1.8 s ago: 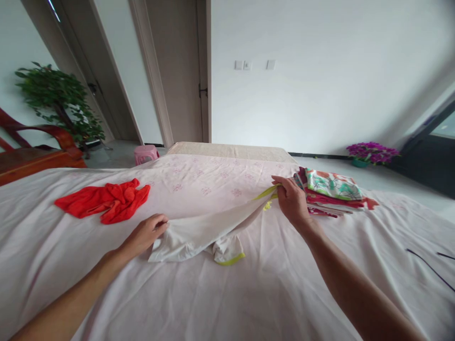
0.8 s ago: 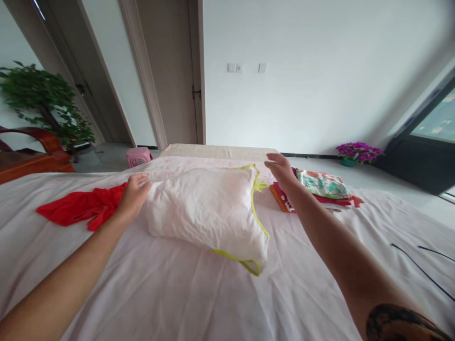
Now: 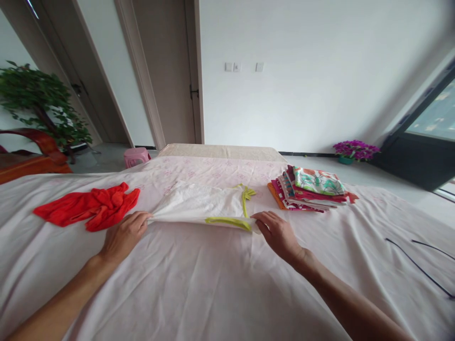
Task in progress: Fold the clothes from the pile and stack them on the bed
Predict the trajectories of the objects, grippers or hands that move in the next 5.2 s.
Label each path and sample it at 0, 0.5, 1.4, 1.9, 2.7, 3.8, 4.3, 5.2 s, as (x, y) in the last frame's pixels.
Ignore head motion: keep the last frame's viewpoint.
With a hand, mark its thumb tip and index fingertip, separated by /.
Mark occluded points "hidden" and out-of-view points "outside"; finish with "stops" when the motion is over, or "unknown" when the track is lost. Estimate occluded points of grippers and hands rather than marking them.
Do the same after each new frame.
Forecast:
white printed top with yellow-green trim: (205, 207) (195, 215) (206, 200) (205, 217) (213, 218) (199, 219) (199, 218) (204, 203)
left hand: (145, 222)/(151, 217) (107, 194)/(111, 186) (149, 219)/(156, 215) (153, 233)/(154, 235) (180, 215)/(181, 207) (234, 250)/(243, 248) (159, 255)/(171, 247) (164, 211)/(165, 204)
right hand: (257, 222)/(250, 222) (287, 175)/(286, 178) (262, 214)/(257, 214) (276, 231)/(263, 231) (265, 217)/(263, 209) (242, 220)/(236, 212) (254, 255)/(244, 245) (247, 203)/(244, 199)

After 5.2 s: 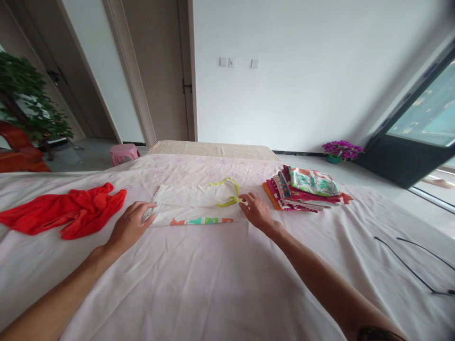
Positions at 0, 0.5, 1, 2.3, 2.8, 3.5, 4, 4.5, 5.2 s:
white printed top with yellow-green trim: (198, 206) (195, 212) (196, 225) (196, 227) (193, 227) (192, 234) (193, 234) (197, 232) (191, 234)
left hand: (154, 215)/(155, 207) (136, 238)/(149, 236) (177, 237)/(181, 221) (163, 224)/(164, 216) (157, 201)/(160, 196) (139, 228)/(142, 226) (137, 229)/(152, 226) (179, 232)/(181, 216) (150, 229)/(137, 221)
right hand: (242, 205)/(239, 200) (250, 222)/(237, 221) (222, 241)/(216, 220) (228, 199)/(230, 200) (225, 201)/(224, 195) (239, 212)/(230, 214) (241, 212)/(229, 213) (225, 226)/(223, 210) (213, 231)/(212, 211)

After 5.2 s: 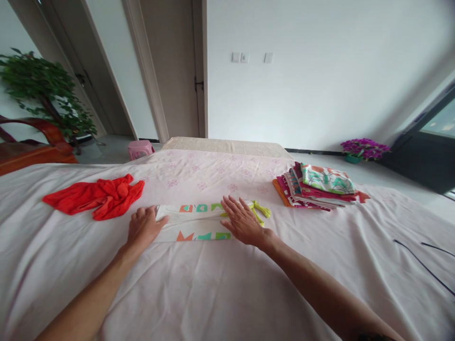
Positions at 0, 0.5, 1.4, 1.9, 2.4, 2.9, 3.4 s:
white printed top with yellow-green trim: (203, 224) (202, 223) (227, 223) (226, 220) (223, 222) (205, 223) (205, 224)
left hand: (165, 217)/(154, 209) (167, 215)/(162, 215) unknown
right hand: (223, 221)/(222, 203) (218, 231)/(216, 211) (239, 212)/(234, 200) (234, 215)/(229, 203) (239, 215)/(231, 211) (221, 235)/(213, 230) (217, 237)/(212, 233)

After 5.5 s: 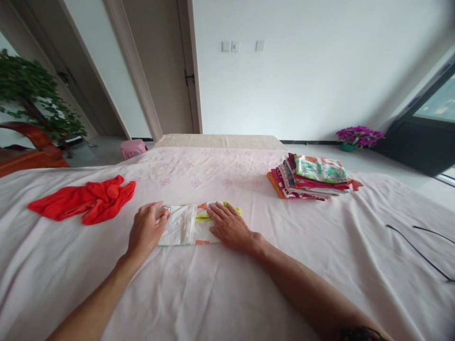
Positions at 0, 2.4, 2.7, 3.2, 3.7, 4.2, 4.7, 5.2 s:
white printed top with yellow-green trim: (195, 224) (182, 226) (189, 225) (194, 225) (188, 225) (189, 224) (210, 223) (208, 219)
left hand: (167, 215)/(164, 205) (141, 214)/(139, 213) (162, 215)/(166, 207) (181, 224)/(183, 209) (155, 220)/(149, 212) (165, 216)/(166, 206) (204, 220)/(206, 203) (217, 218)/(224, 207)
right hand: (213, 229)/(207, 211) (214, 228)/(207, 211) (214, 228)/(206, 212) (214, 228)/(207, 211) (214, 228)/(207, 211) (210, 235)/(203, 222) (226, 213)/(217, 206) (232, 206)/(224, 196)

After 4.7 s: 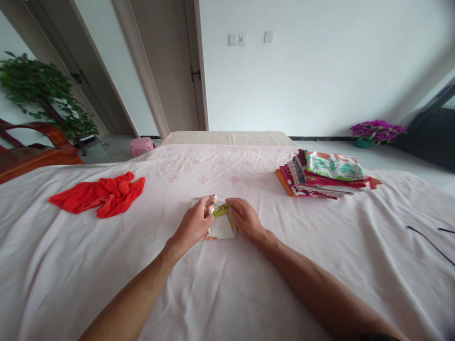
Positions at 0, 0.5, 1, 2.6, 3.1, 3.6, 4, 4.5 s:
white printed top with yellow-green trim: (218, 220) (215, 216) (218, 221) (258, 176) (301, 170) (340, 165) (338, 163) (327, 158)
left hand: (211, 216)/(214, 200) (225, 215)/(231, 203) (216, 216)/(217, 201) (193, 218)/(195, 208) stops
right hand: (234, 210)/(225, 203) (240, 203)/(232, 193) (218, 225)/(217, 206) (275, 173)/(279, 171) unknown

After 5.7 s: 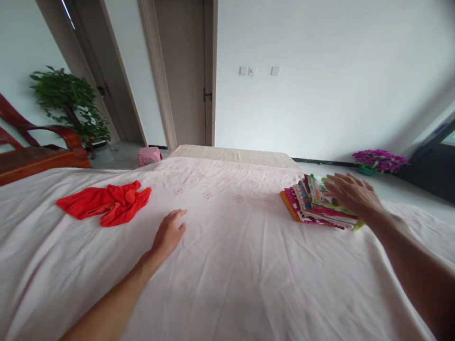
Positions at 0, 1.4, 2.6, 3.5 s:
red T-shirt: (108, 203) (209, 228) (197, 218) (202, 220)
left hand: (181, 222)/(185, 211) (176, 214)/(175, 211) (154, 158)/(158, 153) (205, 246)/(208, 233)
right hand: (327, 187)/(321, 180) (244, 256)/(238, 242) (255, 176)/(253, 177) (256, 216)/(256, 201)

